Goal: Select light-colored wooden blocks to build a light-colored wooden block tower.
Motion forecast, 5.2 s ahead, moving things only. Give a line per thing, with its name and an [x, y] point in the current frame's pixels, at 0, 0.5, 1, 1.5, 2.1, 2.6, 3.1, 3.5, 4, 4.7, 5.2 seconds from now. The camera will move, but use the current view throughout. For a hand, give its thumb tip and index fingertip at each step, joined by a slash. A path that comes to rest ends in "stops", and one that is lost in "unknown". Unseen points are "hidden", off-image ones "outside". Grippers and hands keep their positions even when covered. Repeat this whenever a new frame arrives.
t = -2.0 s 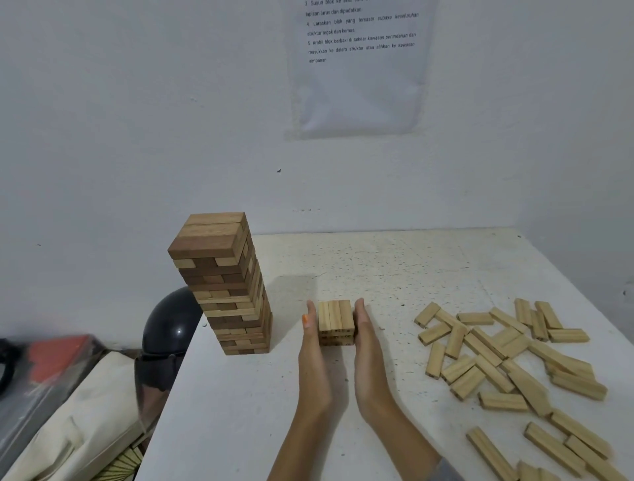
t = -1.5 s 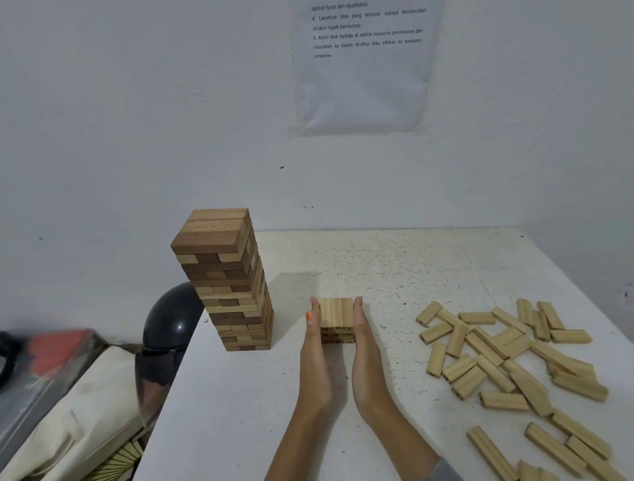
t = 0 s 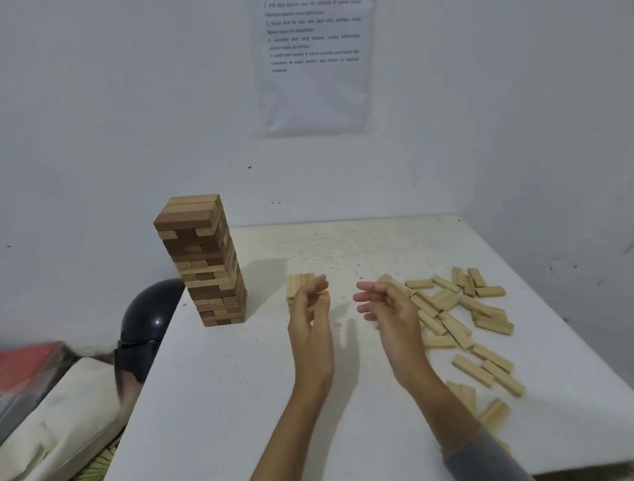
light wooden block: [429, 381] [429, 381] [434, 383] [444, 360] [456, 364] [413, 350] [340, 355] [322, 365] [322, 367] [334, 373] [335, 364]
light wooden block: [473, 371] [473, 369] [473, 367] [522, 382] [492, 372] [467, 365] [381, 351] [366, 354] [347, 357] [333, 351] [332, 343]
light wooden block: [493, 415] [493, 415] [493, 415] [493, 415] [499, 412] [443, 377] [359, 366] [334, 365] [334, 365] [333, 362] [334, 354]
left hand: [323, 296]/[329, 278] [413, 371]/[432, 361] [433, 386]/[440, 375] [442, 361]/[451, 344] [455, 363]/[461, 346] [414, 350]/[419, 333] [340, 351]/[342, 335] [319, 353]/[318, 338] [314, 361]/[323, 341] [323, 375]/[306, 328] [323, 375]/[308, 327]
right hand: [372, 305]/[357, 288] [465, 366]/[448, 351] [467, 367]/[460, 348] [497, 379]/[500, 370] [476, 421]/[496, 389] [439, 352]/[429, 348] [362, 346]/[352, 343] [343, 332]/[337, 326] [351, 349]/[349, 344] [337, 377]/[341, 326] [351, 362]/[356, 344]

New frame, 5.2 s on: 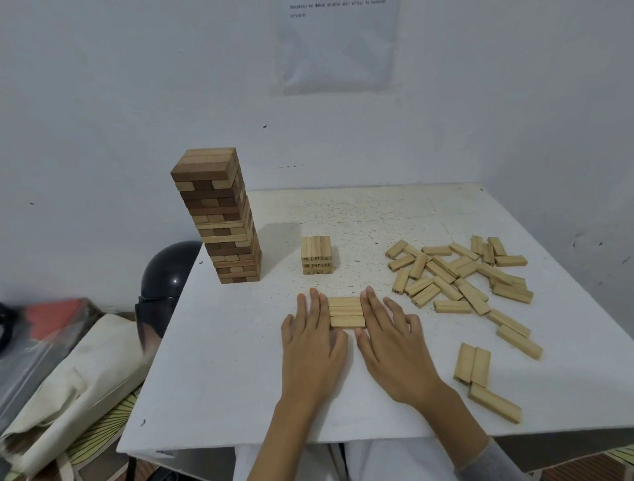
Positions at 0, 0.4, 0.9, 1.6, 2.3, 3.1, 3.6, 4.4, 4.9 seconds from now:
light wooden block: [347, 321] [346, 319] [347, 319] [347, 319] [347, 318] [320, 257] [316, 249] stops
light wooden block: [345, 301] [345, 299] [346, 299] [346, 298] [346, 298] [321, 240] [316, 233] stops
light wooden block: [346, 311] [345, 309] [346, 308] [346, 308] [346, 308] [320, 247] [316, 240] stops
left hand: [335, 329]/[321, 286] [341, 328]/[315, 283] [337, 329]/[321, 283] [341, 323]/[320, 283] [338, 327]/[339, 308] [316, 263]/[301, 244] [313, 252]/[302, 233] [298, 238]/[312, 224] [304, 237]/[303, 228]
right hand: [362, 320]/[368, 305] [361, 316]/[369, 307] [363, 313]/[369, 310] [359, 324]/[362, 298] [358, 324]/[352, 305] [326, 263]/[338, 232] [319, 258]/[331, 229] [324, 237]/[335, 228] [327, 234]/[331, 224]

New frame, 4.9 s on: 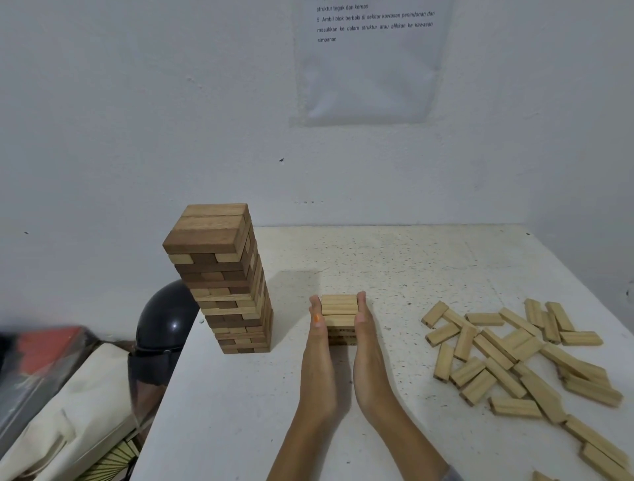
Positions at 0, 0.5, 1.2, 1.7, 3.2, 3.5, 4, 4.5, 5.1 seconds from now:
light wooden block: [544, 477] [544, 477] [544, 477] [544, 477] [513, 450] [524, 452] [496, 439] [424, 428] [358, 407]
light wooden block: outside outside outside outside outside outside outside [486, 439] [394, 399]
light wooden block: outside outside outside outside outside outside outside [467, 457] [377, 419]
left hand: [327, 310]/[324, 290] [329, 314]/[326, 289] [318, 311]/[315, 290] [362, 372]/[355, 319] [534, 460]/[526, 428] [526, 470]/[552, 469] [513, 451]/[530, 443] [431, 416]/[437, 398] [362, 402]/[364, 372]
right hand: [357, 312]/[357, 286] [361, 303]/[357, 286] [374, 309]/[361, 291] [457, 342]/[424, 321] outside outside outside/[556, 480] [456, 426]/[450, 412] [374, 397]/[370, 378]

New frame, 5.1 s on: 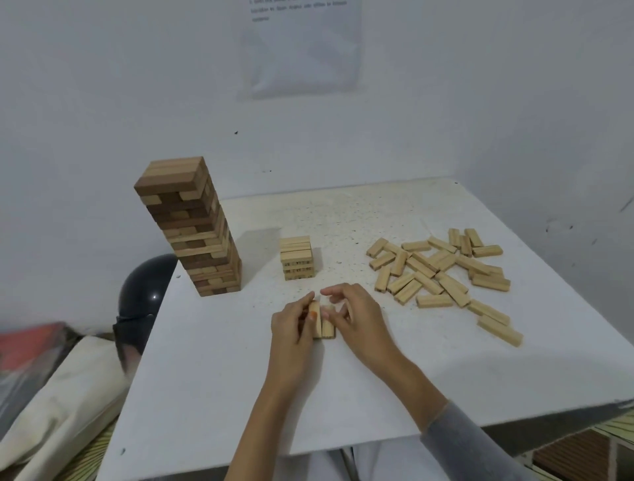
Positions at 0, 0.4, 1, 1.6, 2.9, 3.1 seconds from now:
light wooden block: [315, 320] [313, 323] [314, 324] [313, 323] [288, 258] [285, 247]
light wooden block: [344, 310] [342, 313] [340, 318] [336, 322] [313, 259] [307, 248]
light wooden block: [328, 321] [327, 322] [327, 321] [324, 323] [301, 259] [297, 248]
left hand: [314, 309]/[316, 290] [304, 320]/[309, 297] [323, 337]/[310, 303] [320, 337]/[307, 305] [293, 274]/[278, 243] [286, 262]/[275, 233]
right hand: [325, 307]/[321, 293] [347, 302]/[327, 283] [342, 335]/[325, 294] [329, 339]/[324, 287] [303, 277]/[303, 225] [298, 264]/[298, 217]

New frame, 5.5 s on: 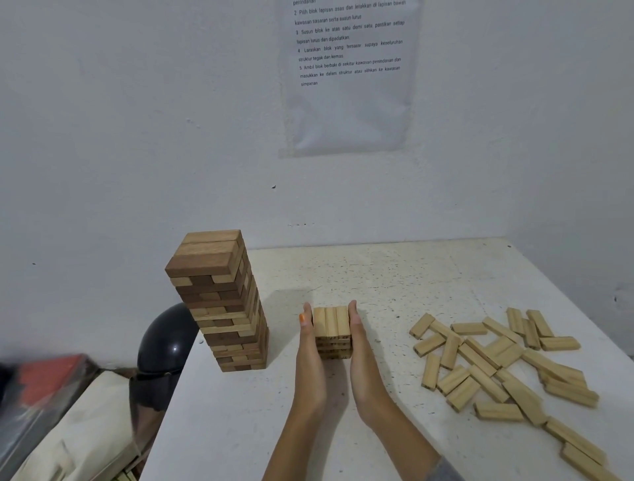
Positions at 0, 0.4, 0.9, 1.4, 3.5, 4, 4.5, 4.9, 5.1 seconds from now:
light wooden block: [519, 387] [519, 387] [519, 387] [519, 387] [519, 387] [518, 388] [518, 389] [522, 388] [560, 376]
left hand: [319, 310]/[320, 297] [304, 315]/[310, 300] [303, 334]/[308, 309] [310, 333]/[319, 307] unknown
right hand: [353, 312]/[348, 295] [354, 311]/[356, 287] [331, 349]/[334, 284] [332, 346]/[332, 287] [375, 346]/[366, 323] [482, 381]/[465, 368] [508, 394]/[509, 374] [516, 385]/[515, 376] [553, 380]/[550, 362]

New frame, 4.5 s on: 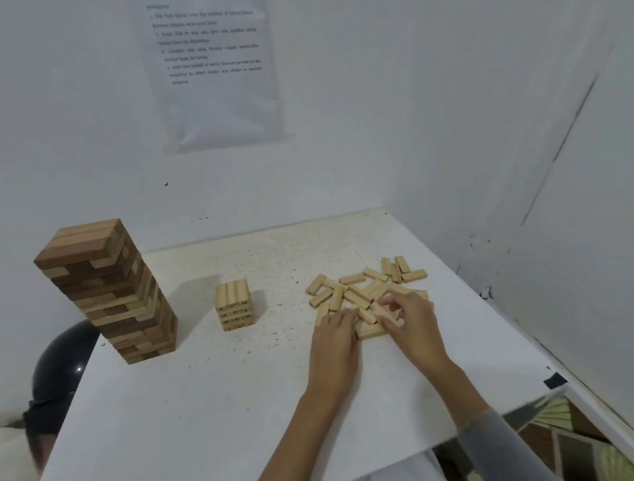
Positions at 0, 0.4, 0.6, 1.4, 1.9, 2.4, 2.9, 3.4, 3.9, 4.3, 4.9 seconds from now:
light wooden block: hidden hidden hidden [352, 300] [328, 301] [299, 325] [272, 350] [272, 364] [270, 365] [275, 370] [281, 367]
light wooden block: [384, 312] [385, 310] [406, 293] hidden hidden [332, 328] [301, 342] [295, 342] [286, 351] [269, 349] [274, 346]
light wooden block: hidden hidden hidden [391, 288] [367, 285] [314, 336] [286, 358] [285, 358] [277, 359] [271, 359] [277, 357]
left hand: [351, 342]/[360, 315] [355, 355]/[362, 332] [346, 383]/[359, 334] [354, 292]/[360, 285] [325, 292]/[330, 280] [293, 323]/[296, 306] [267, 348]/[269, 335] [256, 364]/[262, 337] [270, 362]/[266, 335] [265, 384]/[239, 333] [266, 380]/[253, 351]
right hand: [378, 318]/[377, 303] [380, 308]/[380, 302] [401, 298]/[397, 285] [367, 294]/[385, 276] [364, 284]/[363, 271] [313, 324]/[307, 315] [285, 339]/[278, 328] [298, 340]/[295, 328] [272, 381]/[279, 327] [280, 371]/[271, 329] [294, 363]/[302, 340]

